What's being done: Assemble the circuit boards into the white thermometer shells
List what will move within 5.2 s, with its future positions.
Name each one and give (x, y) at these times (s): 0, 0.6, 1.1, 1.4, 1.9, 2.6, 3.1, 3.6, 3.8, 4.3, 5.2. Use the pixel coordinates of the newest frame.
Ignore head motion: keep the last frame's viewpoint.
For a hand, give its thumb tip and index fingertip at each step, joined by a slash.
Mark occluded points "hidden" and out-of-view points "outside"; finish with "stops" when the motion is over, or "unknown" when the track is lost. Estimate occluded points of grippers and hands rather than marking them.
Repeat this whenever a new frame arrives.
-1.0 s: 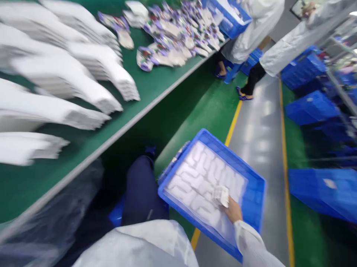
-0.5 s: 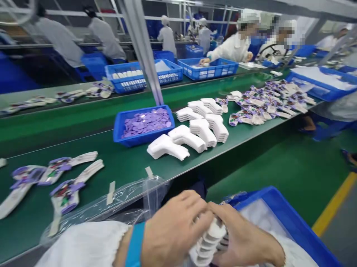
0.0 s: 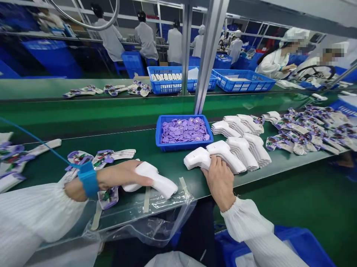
stack of white shells: (198, 159) (185, 163) stops
thermometer body with circuit board: (109, 195) (109, 195) (109, 195) (115, 181) (110, 193) (102, 193) (109, 193) (128, 187) (126, 180) (118, 180) (104, 185)
white shell cover: hidden hidden hidden hidden hidden hidden hidden (146, 181) (127, 191) (117, 185) (101, 191)
left hand: (158, 175)/(155, 172) (178, 171)/(177, 159) (107, 195)/(96, 189) (119, 190)/(103, 192) (113, 196)/(116, 190) (108, 195)/(114, 195) (107, 191)/(119, 191) (126, 177)/(140, 181) (121, 178)/(137, 180) (130, 189)/(133, 183) (105, 195)/(108, 182)
right hand: (205, 165)/(212, 158) (184, 174)/(193, 164) (185, 173)/(197, 159) (148, 180)/(146, 168) (125, 196)/(123, 187) (117, 187)/(116, 194) (185, 177)/(191, 168) (158, 182)/(162, 170) (141, 186)/(137, 178) (113, 166)/(123, 177) (162, 138)/(163, 138)

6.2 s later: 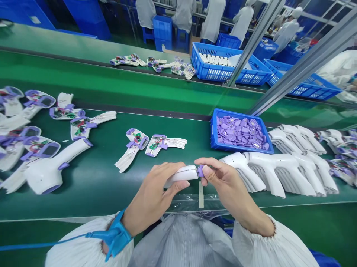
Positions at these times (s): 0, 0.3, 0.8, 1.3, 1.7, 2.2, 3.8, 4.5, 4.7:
thermometer body with circuit board: (181, 174) (184, 171) (184, 169) (189, 176) (184, 183) (179, 183) (162, 89) stops
thermometer body with circuit board: (162, 144) (162, 144) (162, 144) (162, 144) (162, 144) (162, 144) (166, 143) (179, 167) (186, 171)
white shell cover: (182, 177) (184, 175) (184, 173) (189, 179) (185, 185) (181, 185) hidden hidden hidden
left hand: (188, 180)/(188, 169) (192, 177)/(194, 167) (190, 174)/(194, 162) (193, 182)/(192, 172) (182, 168)/(178, 175) (171, 164)/(172, 172) (161, 112)/(156, 113) (186, 171)/(181, 171) (189, 175)/(185, 172)
right hand: (204, 166)/(195, 164) (204, 166)/(194, 161) (199, 171)/(188, 156) (202, 179)/(195, 172) (197, 190)/(193, 180) (188, 176)/(183, 191) (173, 150)/(179, 145) (218, 182)/(215, 184) (212, 180)/(207, 173)

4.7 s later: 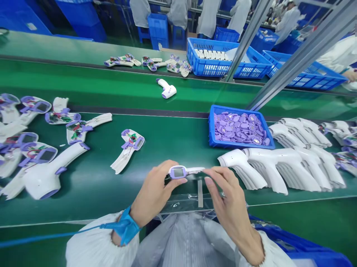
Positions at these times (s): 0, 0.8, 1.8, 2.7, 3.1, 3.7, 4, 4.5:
thermometer body with circuit board: (182, 172) (185, 177) (181, 176) (191, 177) (165, 170) (180, 163) (186, 162) (186, 163)
white shell cover: hidden hidden (196, 181) (182, 182) (154, 177) (174, 166) (183, 167) (182, 168)
purple end cap: hidden hidden hidden hidden hidden (209, 141) (198, 156) (199, 161)
left hand: (185, 175)/(181, 173) (190, 179)/(189, 177) (184, 167)/(191, 172) (192, 187)/(184, 183) (160, 182)/(157, 171) (180, 162)/(180, 157) (188, 169)/(188, 155) (189, 171)/(192, 160)
right hand: (209, 180)/(203, 173) (191, 173)/(188, 177) (209, 182)/(212, 173) (185, 151)/(191, 170) (214, 132)/(212, 131) (212, 134)/(209, 134) (201, 151)/(200, 154) (201, 157)/(198, 164)

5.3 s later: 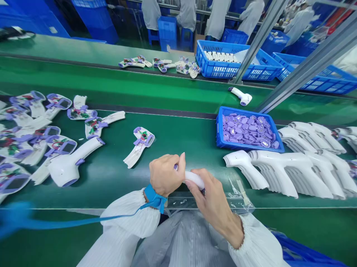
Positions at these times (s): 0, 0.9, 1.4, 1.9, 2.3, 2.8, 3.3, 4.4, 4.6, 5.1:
thermometer body with circuit board: (189, 177) (160, 169) (221, 92) stops
thermometer body with circuit board: (139, 145) (139, 145) (136, 150) (162, 157) (196, 171) (201, 170) hidden (173, 159) (166, 163) (192, 162)
white shell cover: (191, 179) (159, 169) hidden hidden hidden hidden hidden hidden hidden hidden
white shell cover: hidden hidden hidden hidden (242, 159) (198, 177) hidden (175, 161) (166, 165) (192, 164)
left hand: (184, 156)/(176, 172) (153, 143)/(144, 156) (145, 148)/(149, 133) (166, 157)/(163, 153) (195, 166)/(195, 163) (202, 172)/(202, 169) (197, 182)/(199, 179) (174, 165)/(171, 160) (172, 152)/(174, 159) (197, 168)/(195, 155)
right hand: (190, 182)/(189, 178) (182, 156)/(182, 154) (154, 143)/(153, 147) (231, 181)/(234, 183) (247, 168)/(254, 163) (209, 177)/(208, 170) (188, 152)/(195, 171) (229, 126)/(224, 122) (230, 127)/(224, 123) (211, 150)/(205, 150)

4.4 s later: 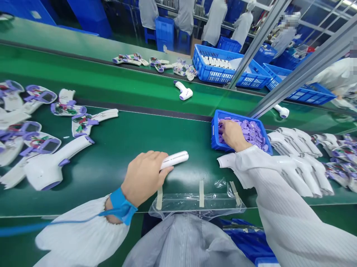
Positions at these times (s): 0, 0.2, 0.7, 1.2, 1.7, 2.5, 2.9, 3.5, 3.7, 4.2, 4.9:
thermometer body with circuit board: (170, 160) (164, 165) (190, 163) (194, 166) (191, 167) (176, 178) (170, 168) (117, 83) stops
white shell cover: (171, 162) (162, 167) (188, 166) (191, 169) (189, 169) (177, 179) (172, 173) hidden hidden hidden hidden
purple end cap: hidden hidden (204, 158) (206, 167) hidden hidden hidden hidden hidden hidden hidden
assembled white thermometer: (53, 163) (53, 163) (53, 163) (53, 163) (53, 163) (53, 163) (53, 163) (53, 163) (52, 164) (123, 155) (123, 151)
thermometer body with circuit board: hidden hidden hidden hidden hidden hidden hidden hidden hidden outside (146, 156)
left hand: (169, 166)/(166, 162) (169, 153)/(171, 160) (194, 169)/(192, 157) (194, 174)/(196, 154) (192, 172)/(193, 162) (174, 159)/(168, 170) (172, 142)/(169, 160) unknown
right hand: (224, 129)/(219, 125) (225, 131)/(219, 127) (208, 152)/(202, 152) (207, 160)/(201, 164) (201, 166)/(195, 159) (182, 176)/(181, 181) (172, 177)/(172, 181) (167, 159)/(170, 153) (155, 161)/(157, 156) (124, 156)/(122, 152) (147, 167)/(144, 159)

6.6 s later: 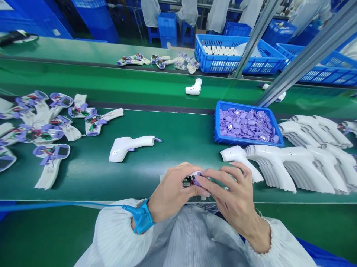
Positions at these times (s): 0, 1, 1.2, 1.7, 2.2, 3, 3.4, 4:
thermometer body with circuit board: (196, 179) (199, 180) (175, 159) (188, 166) (189, 164) (192, 172) (190, 177) (192, 170)
white shell cover: hidden hidden hidden (238, 158) (187, 171) (186, 177) (184, 181) hidden
left hand: (210, 187)/(208, 184) (205, 184)/(201, 181) (173, 152)/(175, 159) (185, 158)/(188, 167) (194, 174)/(194, 163) (177, 179)/(177, 160) (183, 180)/(183, 165) (193, 174)/(190, 169)
right hand: (212, 180)/(198, 178) (215, 173)/(211, 181) (233, 176)/(234, 179) (236, 166)/(245, 158) (200, 174)/(200, 165) (189, 189)/(186, 179) (190, 196)/(187, 184) (194, 140)/(197, 165)

